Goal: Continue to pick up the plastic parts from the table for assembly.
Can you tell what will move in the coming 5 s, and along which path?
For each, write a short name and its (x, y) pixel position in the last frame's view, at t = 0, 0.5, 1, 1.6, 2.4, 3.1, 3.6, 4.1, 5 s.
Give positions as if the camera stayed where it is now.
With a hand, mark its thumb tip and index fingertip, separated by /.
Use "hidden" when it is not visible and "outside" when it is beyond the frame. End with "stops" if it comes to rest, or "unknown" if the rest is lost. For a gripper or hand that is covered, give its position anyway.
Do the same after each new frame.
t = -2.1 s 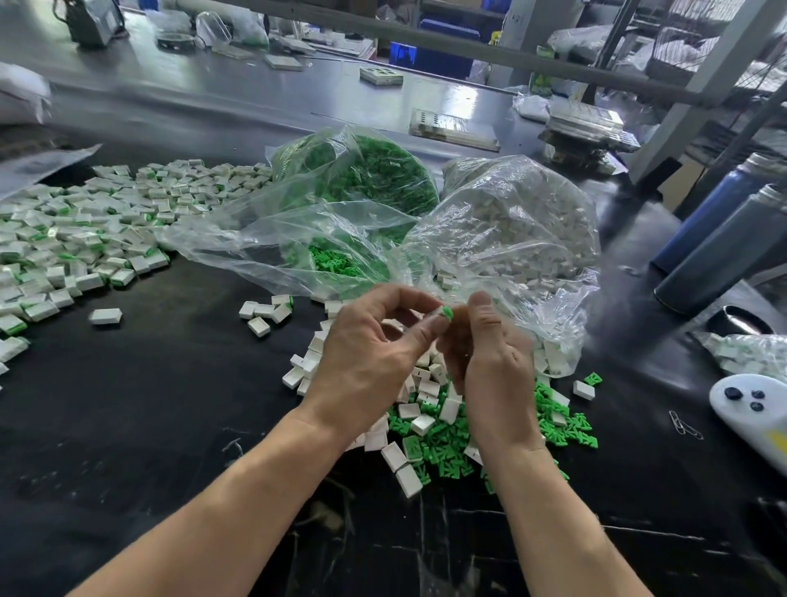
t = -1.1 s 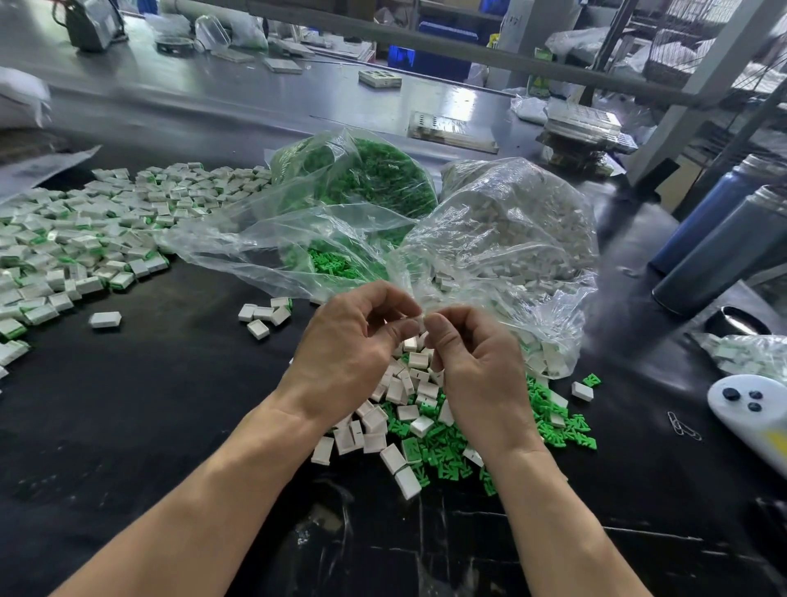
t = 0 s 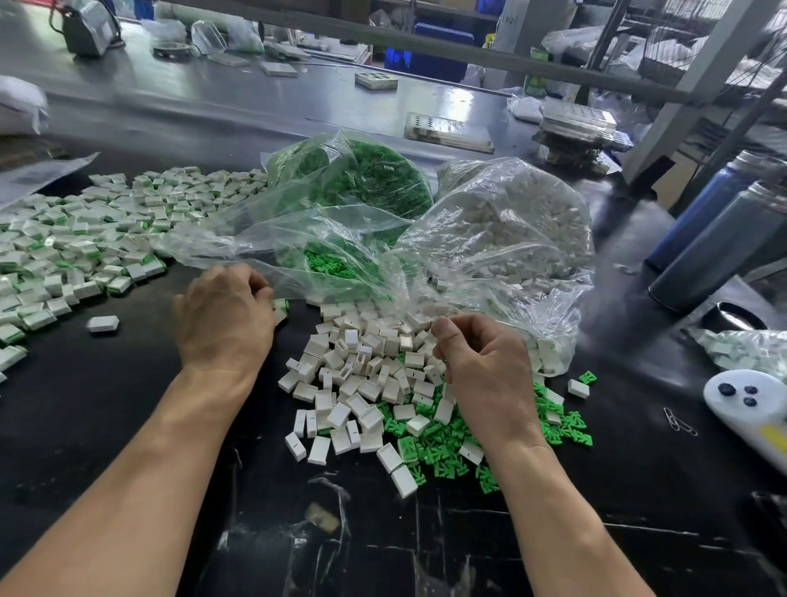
white plastic housing: hidden hidden hidden (351, 296) (360, 295) (371, 304) (379, 308) (408, 315) (411, 329)
left hand: (269, 286)/(262, 287) (357, 334)/(362, 325) (375, 345)/(387, 331) (353, 300)/(358, 286) (363, 301)/(362, 291) (382, 310)/(381, 300) (389, 315)/(390, 303) (401, 325)/(421, 301) (410, 338)/(411, 325)
right hand: (438, 317)/(434, 337) (437, 325)/(437, 340) (452, 343)/(455, 334) (444, 351)/(444, 352) (439, 359)/(439, 355) (455, 348)/(450, 344) (448, 363)/(449, 357) (443, 320)/(439, 316) (423, 331)/(420, 328)

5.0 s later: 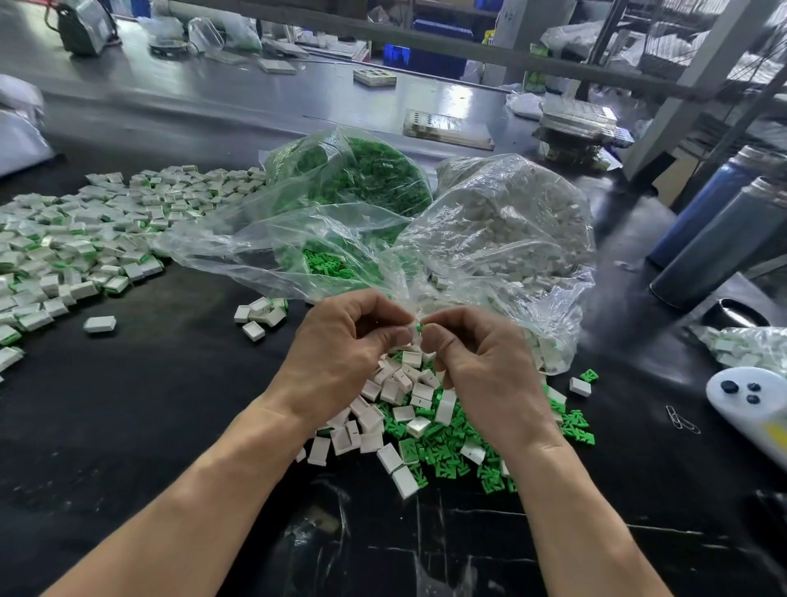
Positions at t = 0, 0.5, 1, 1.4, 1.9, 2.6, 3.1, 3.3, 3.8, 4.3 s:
white plastic housing: (411, 327) (411, 333) (415, 324) (417, 325) (421, 320) (418, 332) (423, 318) (440, 324) (458, 331) (452, 329)
green plastic insert: (419, 326) (416, 333) (420, 324) (422, 325) hidden hidden (430, 318) (449, 325) (466, 333) (459, 329)
left hand: (410, 337)/(411, 324) (405, 344)/(414, 333) (409, 334)/(414, 324) (409, 333)/(416, 325) (422, 336)/(423, 307) (412, 338)/(428, 322) (418, 330)/(423, 315) (437, 333)/(438, 321) (460, 341)/(461, 331) (457, 340)/(458, 335)
right hand: (423, 330)/(420, 327) (422, 337)/(416, 337) (431, 330)/(421, 331) (430, 330)/(422, 330) (438, 321)/(431, 323) (429, 332)/(427, 343) (445, 310)/(433, 327) (467, 287)/(413, 349) (467, 303)/(421, 327) (469, 305)/(413, 301)

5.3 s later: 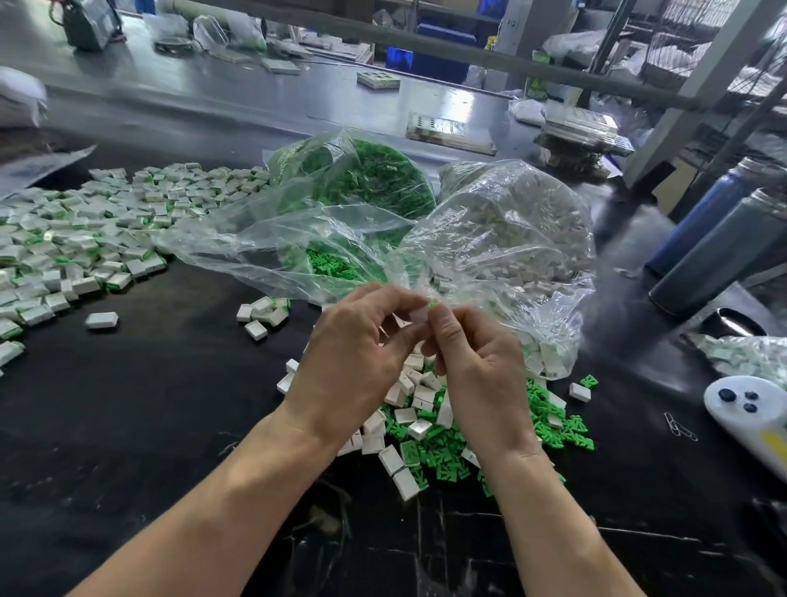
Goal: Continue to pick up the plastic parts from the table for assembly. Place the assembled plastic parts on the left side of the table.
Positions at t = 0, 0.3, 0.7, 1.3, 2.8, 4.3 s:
white plastic housing: (421, 314) (323, 300) hidden hidden hidden (257, 311)
left hand: (430, 325)/(429, 303) (332, 300)/(328, 291) (288, 311)/(273, 304) (293, 311)/(275, 310) (326, 355)/(318, 344) (424, 340)/(415, 315)
right hand: (438, 305)/(418, 324) (450, 310)/(431, 325) (449, 313)/(432, 332) (453, 312)/(436, 331) (462, 325)/(461, 351) (451, 330)/(449, 313)

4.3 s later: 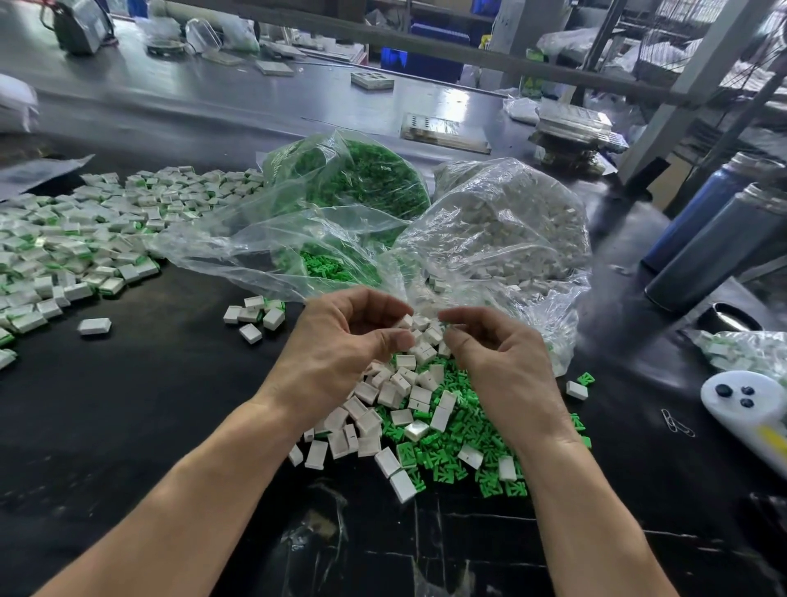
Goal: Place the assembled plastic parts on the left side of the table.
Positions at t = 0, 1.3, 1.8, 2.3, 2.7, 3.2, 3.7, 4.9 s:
green plastic insert: hidden (426, 308) (424, 315) (418, 322) (414, 325) (415, 327) (417, 329) hidden
left hand: (418, 341)/(410, 316) (406, 326)/(409, 318) (411, 330)/(410, 320) (403, 332)/(408, 319) (402, 335)/(413, 325) (394, 339)/(411, 333) (401, 338)/(413, 331) (412, 336)/(416, 321)
right hand: (446, 330)/(443, 313) (435, 315)/(436, 308) (428, 322)/(435, 309) (421, 330)/(425, 319) (417, 336)/(416, 327) (411, 346)/(412, 337) (423, 337)/(420, 333) (424, 335)/(416, 343)

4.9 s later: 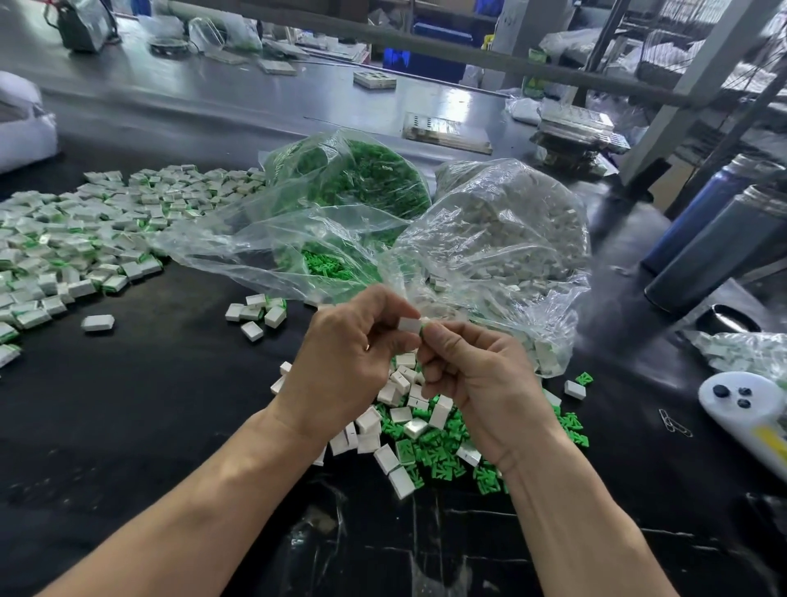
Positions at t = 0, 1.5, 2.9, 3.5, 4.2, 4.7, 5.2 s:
white plastic housing: (409, 325) (449, 334) (448, 330) (436, 324) (417, 316) (279, 313) (280, 310)
green plastic insert: hidden (456, 332) (454, 329) (444, 324) (422, 315) hidden hidden
left hand: (412, 334)/(416, 320) (455, 343)/(451, 334) (454, 338)/(454, 335) (440, 331)/(440, 325) (414, 324)/(418, 316) (285, 293)/(284, 300) (281, 294)/(277, 310)
right hand: (424, 333)/(415, 342) (469, 307)/(414, 303) (471, 313)/(413, 314) (471, 295)/(414, 336) (426, 316)/(424, 317) (450, 312)/(441, 331) (457, 314)/(449, 335)

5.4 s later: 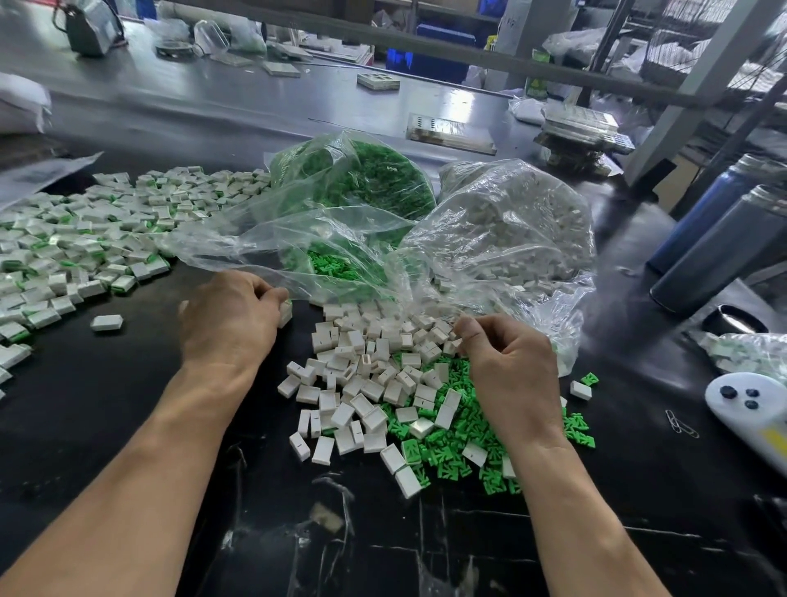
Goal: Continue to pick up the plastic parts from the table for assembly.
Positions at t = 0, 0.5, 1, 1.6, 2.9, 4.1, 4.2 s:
green plastic insert: hidden hidden hidden hidden (445, 316) (424, 318) (425, 318)
left hand: (285, 286)/(283, 309) (374, 323)/(373, 323) (383, 345)/(390, 335) (397, 337)/(398, 330) (402, 318)/(401, 305) (414, 326)/(414, 313) (416, 326)/(417, 313)
right hand: (464, 315)/(457, 337) (463, 344)/(464, 347) (447, 364)/(451, 356) (452, 361)/(440, 343) (448, 319)/(452, 310) (428, 325)/(430, 319) (430, 324)/(429, 319)

